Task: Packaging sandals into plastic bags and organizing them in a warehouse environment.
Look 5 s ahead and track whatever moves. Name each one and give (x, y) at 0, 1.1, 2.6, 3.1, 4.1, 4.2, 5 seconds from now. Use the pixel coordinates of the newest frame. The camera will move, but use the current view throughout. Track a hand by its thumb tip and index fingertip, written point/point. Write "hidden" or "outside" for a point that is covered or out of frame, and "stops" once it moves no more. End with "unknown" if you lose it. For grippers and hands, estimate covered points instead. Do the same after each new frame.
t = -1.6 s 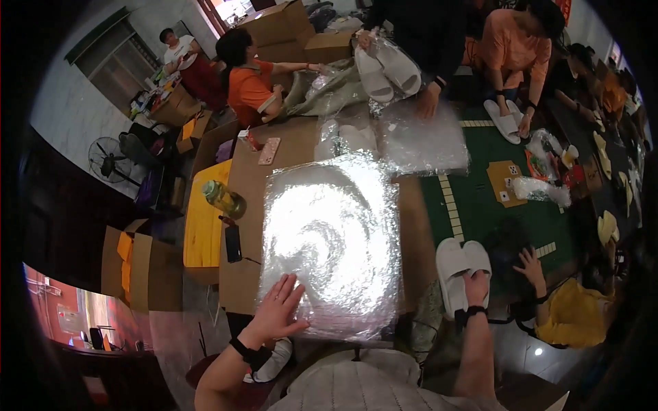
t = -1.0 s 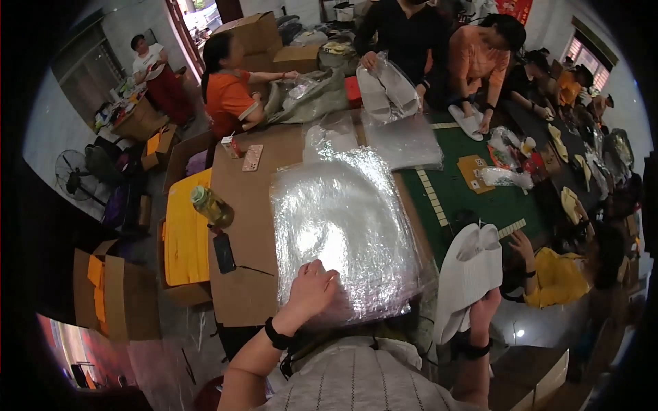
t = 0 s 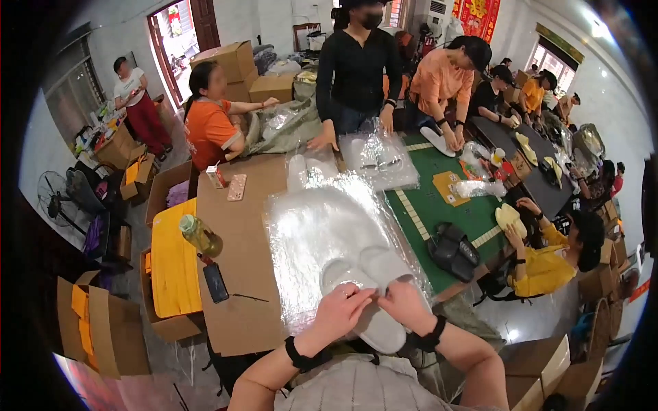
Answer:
pair of white sandals: (372, 295) (343, 243) stops
left hand: (366, 300)/(371, 290) (292, 321)/(307, 308) (332, 320)/(327, 292) (334, 321)/(328, 292) (344, 319)/(339, 292) stops
right hand: (375, 297)/(389, 297) (420, 297)/(412, 290) (345, 305)/(344, 279) (399, 286)/(408, 263) (377, 289)/(384, 260) (348, 308)/(347, 278) (337, 244)/(353, 242)

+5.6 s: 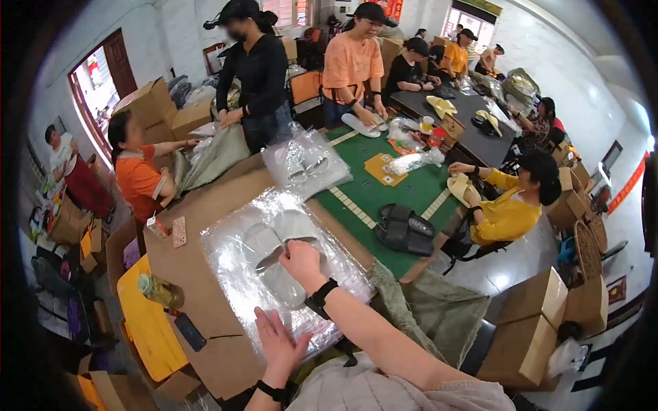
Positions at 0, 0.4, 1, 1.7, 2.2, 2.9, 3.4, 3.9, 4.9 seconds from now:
pair of white sandals: (282, 255) (300, 251) (312, 248) (406, 260) (441, 320) hidden hidden hidden hidden
clear plastic bag: (285, 271) (299, 266) (314, 258) (407, 267) (441, 317) hidden hidden hidden hidden
pair of black sandals: (405, 229) (405, 229) (405, 229) (405, 229) (405, 229) (404, 227) (398, 231) (363, 210) (395, 280)
left hand: (308, 335)/(272, 310) (307, 336)/(276, 309) (310, 336)/(271, 311) (308, 332)/(275, 309) (305, 336)/(271, 312) (304, 340)/(268, 314) (306, 342)/(268, 317) (311, 333)/(276, 310) (292, 322)/(282, 306)
right hand: (283, 253)/(290, 251) (299, 246)/(307, 247) (311, 246)/(318, 249) (411, 258)/(416, 263) (447, 317)/(452, 320) (425, 250)/(428, 244) (404, 241)/(402, 231) (375, 229)/(380, 223) (408, 276)/(413, 276)

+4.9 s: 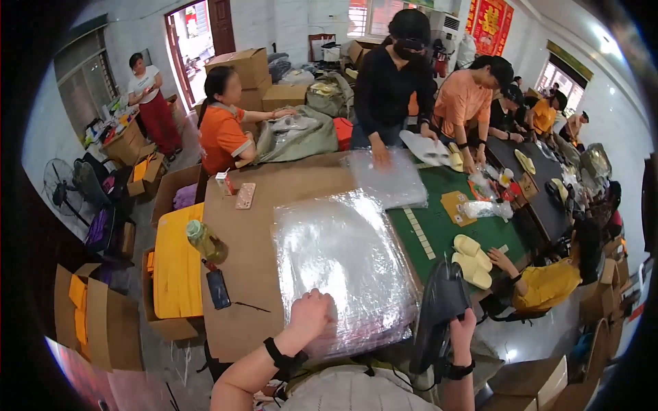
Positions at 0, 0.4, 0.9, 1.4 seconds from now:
pair of black sandals: (440, 311) (436, 320) (414, 328) (419, 327)
left hand: (329, 318)/(326, 301) (339, 322)/(333, 306) (330, 300)/(328, 299) (343, 314)/(339, 301)
right hand: (449, 312)/(453, 314) (445, 324)/(450, 312) (424, 340)/(426, 320) (430, 334)/(434, 315)

